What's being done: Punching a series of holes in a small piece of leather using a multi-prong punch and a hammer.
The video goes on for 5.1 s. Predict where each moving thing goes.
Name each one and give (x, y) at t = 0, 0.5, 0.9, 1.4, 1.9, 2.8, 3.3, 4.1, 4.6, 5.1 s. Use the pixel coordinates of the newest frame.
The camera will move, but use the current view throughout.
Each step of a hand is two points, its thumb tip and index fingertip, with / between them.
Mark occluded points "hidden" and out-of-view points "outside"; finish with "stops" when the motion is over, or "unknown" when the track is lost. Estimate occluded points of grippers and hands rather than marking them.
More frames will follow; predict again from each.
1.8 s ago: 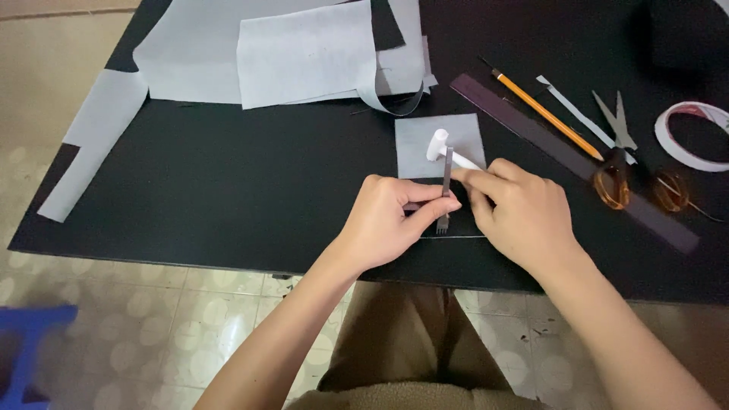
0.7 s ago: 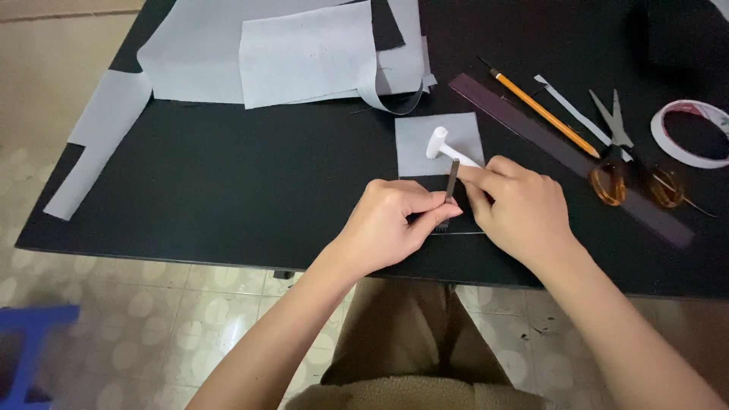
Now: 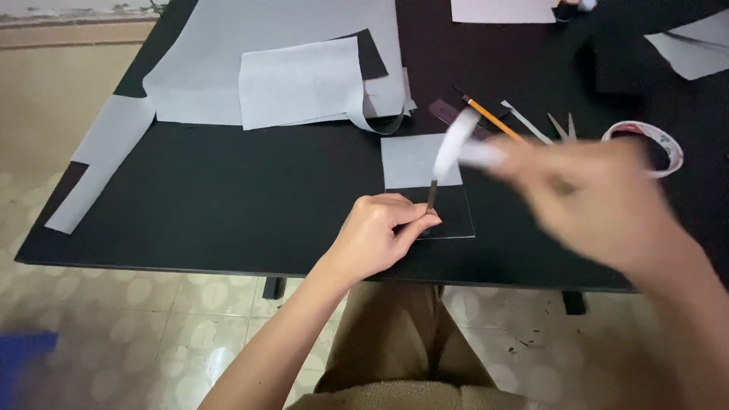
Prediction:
small white hammer: (472, 151) (454, 169) (486, 122) (430, 169) (427, 159) (430, 159) (428, 158) (429, 158) (429, 157) (465, 137)
metal multi-prong punch: (431, 205) (429, 208) (430, 209) (431, 208) (413, 193) (415, 198) (414, 198) (414, 198) (420, 202) (420, 207)
left hand: (437, 222)/(436, 217) (436, 224)/(435, 220) (437, 225)/(434, 223) (438, 222)/(429, 226) (426, 202)/(428, 204) (418, 205)/(425, 203) (417, 203)/(421, 202) (417, 206)/(417, 200) (426, 215)/(428, 207) (425, 223)/(427, 213)
right hand: (512, 177)/(488, 160) (490, 189)/(467, 166) (536, 144)/(512, 124) (479, 192)/(439, 159) (427, 194)/(433, 193) (429, 189)/(434, 182) (429, 190)/(432, 181) (427, 187)/(432, 181) (430, 187)/(429, 178) (484, 166)/(483, 128)

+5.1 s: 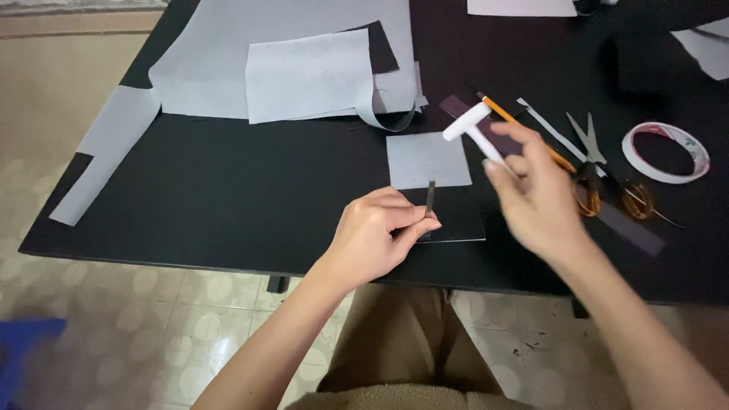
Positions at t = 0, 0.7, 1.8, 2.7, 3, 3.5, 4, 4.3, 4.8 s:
small white hammer: (478, 137) (463, 170) (477, 137) (429, 148) stops
metal multi-prong punch: (429, 208) (433, 213) (430, 212) (400, 183) (423, 196) (423, 201) stops
left hand: (434, 225)/(436, 215) (439, 225)/(431, 229) (438, 228)/(435, 227) (412, 192)/(416, 193) (426, 203)/(432, 200) (430, 210)/(431, 201) (431, 214)/(434, 208) stops
right hand: (497, 167)/(497, 128) (505, 193)/(479, 178) (525, 169)/(494, 144) (453, 185)/(438, 159) (449, 178)/(440, 154) stops

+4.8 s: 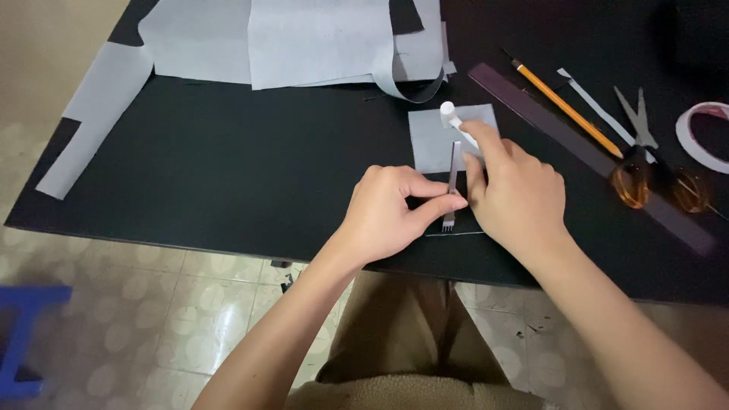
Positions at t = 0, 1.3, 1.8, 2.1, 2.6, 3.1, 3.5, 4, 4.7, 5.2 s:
small white hammer: (457, 123) (462, 126) (508, 146) (500, 158) (519, 132) (466, 142) (448, 141) stops
metal multi-prong punch: (452, 187) (457, 193) (461, 200) (460, 204) (458, 203) (458, 206) (439, 201) (430, 199) (402, 170) (441, 186)
left hand: (459, 201)/(459, 193) (459, 209)/(461, 199) (467, 218)/(461, 218) (466, 222)/(459, 224) (465, 223)/(461, 219) (462, 223)/(462, 225) (451, 219)/(448, 228) (445, 215)/(443, 224) (407, 165)/(413, 154) (445, 172)/(450, 192)
right hand: (472, 159)/(466, 130) (476, 159)/(473, 128) (555, 181)/(524, 146) (551, 183)/(524, 155) (589, 160)/(535, 134) (491, 167)/(474, 150) (463, 167)/(460, 149) stops

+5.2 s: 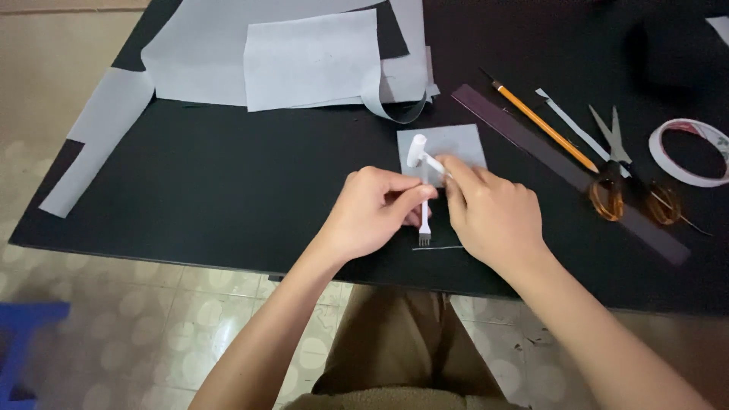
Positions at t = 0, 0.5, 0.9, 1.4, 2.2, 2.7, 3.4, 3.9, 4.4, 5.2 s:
metal multi-prong punch: (425, 202) (425, 199) (422, 198) (423, 199) (421, 201) (423, 200) (426, 201) (392, 183) (413, 198) (420, 200)
left hand: (428, 188)/(433, 208) (425, 191)/(435, 197) (422, 191)/(432, 204) (426, 190)/(433, 191) (422, 191)/(430, 188) (424, 192)/(432, 185) (431, 195)/(437, 187) (391, 176)/(401, 167) (413, 188)/(423, 182) (428, 192)/(428, 215)

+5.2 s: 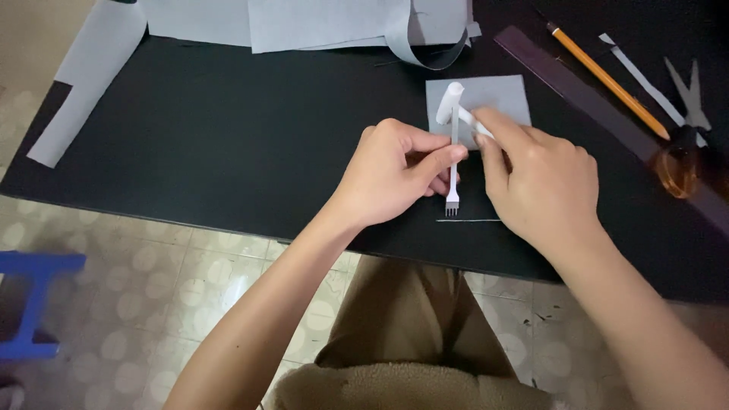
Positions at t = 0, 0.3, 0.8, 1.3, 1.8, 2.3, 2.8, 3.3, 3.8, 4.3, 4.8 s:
small white hammer: (464, 115) (464, 115) (464, 113) (465, 112) (468, 112) (469, 113) (499, 146) (501, 143) (516, 132) (489, 126) (468, 110)
metal multi-prong punch: (453, 161) (454, 160) (454, 160) (472, 167) (474, 180) (473, 180) (464, 191) (459, 188) (464, 186) (467, 184) (437, 163)
left hand: (464, 151)/(461, 180) (466, 152)/(466, 174) (464, 152)/(459, 181) (483, 165)/(441, 188) (480, 187)/(459, 193) (470, 190)/(486, 171) (465, 197)/(480, 178) (467, 199)/(456, 200) (469, 201)/(463, 194) (472, 203)/(459, 203) (442, 160)/(453, 146)
right hand: (488, 140)/(480, 124) (488, 140)/(480, 121) (487, 140)/(478, 117) (495, 149)/(477, 112) (491, 139)/(477, 115) (490, 137)/(478, 113) (552, 172)/(514, 146) (573, 174)/(537, 150) (653, 158)/(542, 129) (552, 166)/(502, 121) (481, 140)/(477, 122)

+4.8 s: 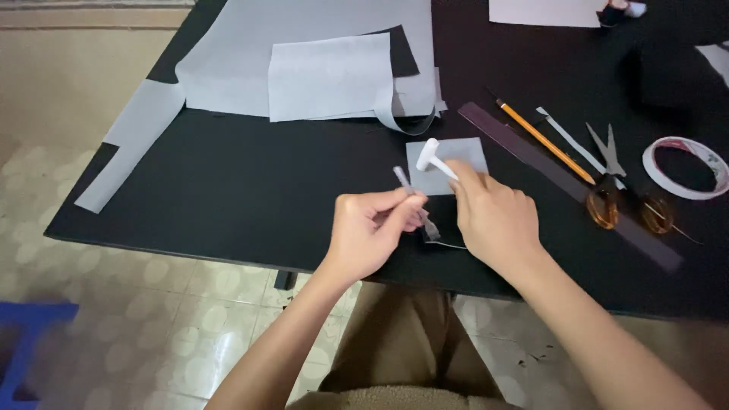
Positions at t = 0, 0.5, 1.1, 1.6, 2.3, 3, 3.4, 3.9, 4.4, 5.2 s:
small white hammer: (440, 164) (440, 163) (438, 162) (438, 162) (438, 163) (438, 162) (439, 163) (448, 155) (488, 168) (494, 140)
metal multi-prong punch: (417, 204) (425, 207) (425, 204) (426, 205) (426, 204) (427, 204) (432, 207) (435, 215) (435, 217) (441, 219)
left hand: (421, 201)/(428, 191) (427, 195)/(438, 199) (427, 199)/(435, 195) (427, 200)/(435, 195) (428, 198)/(436, 195) (431, 200)/(438, 197) (436, 208)/(443, 201) (437, 223)/(443, 214) (438, 228)/(431, 227) (441, 235)/(435, 229)
right hand: (451, 186)/(448, 173) (453, 183)/(453, 169) (454, 182)/(453, 167) (452, 182)/(453, 166) (451, 183)/(452, 167) (452, 181)/(452, 167) (454, 181)/(453, 165) (462, 177)/(453, 157) (528, 196)/(498, 178) (519, 180)/(506, 137)

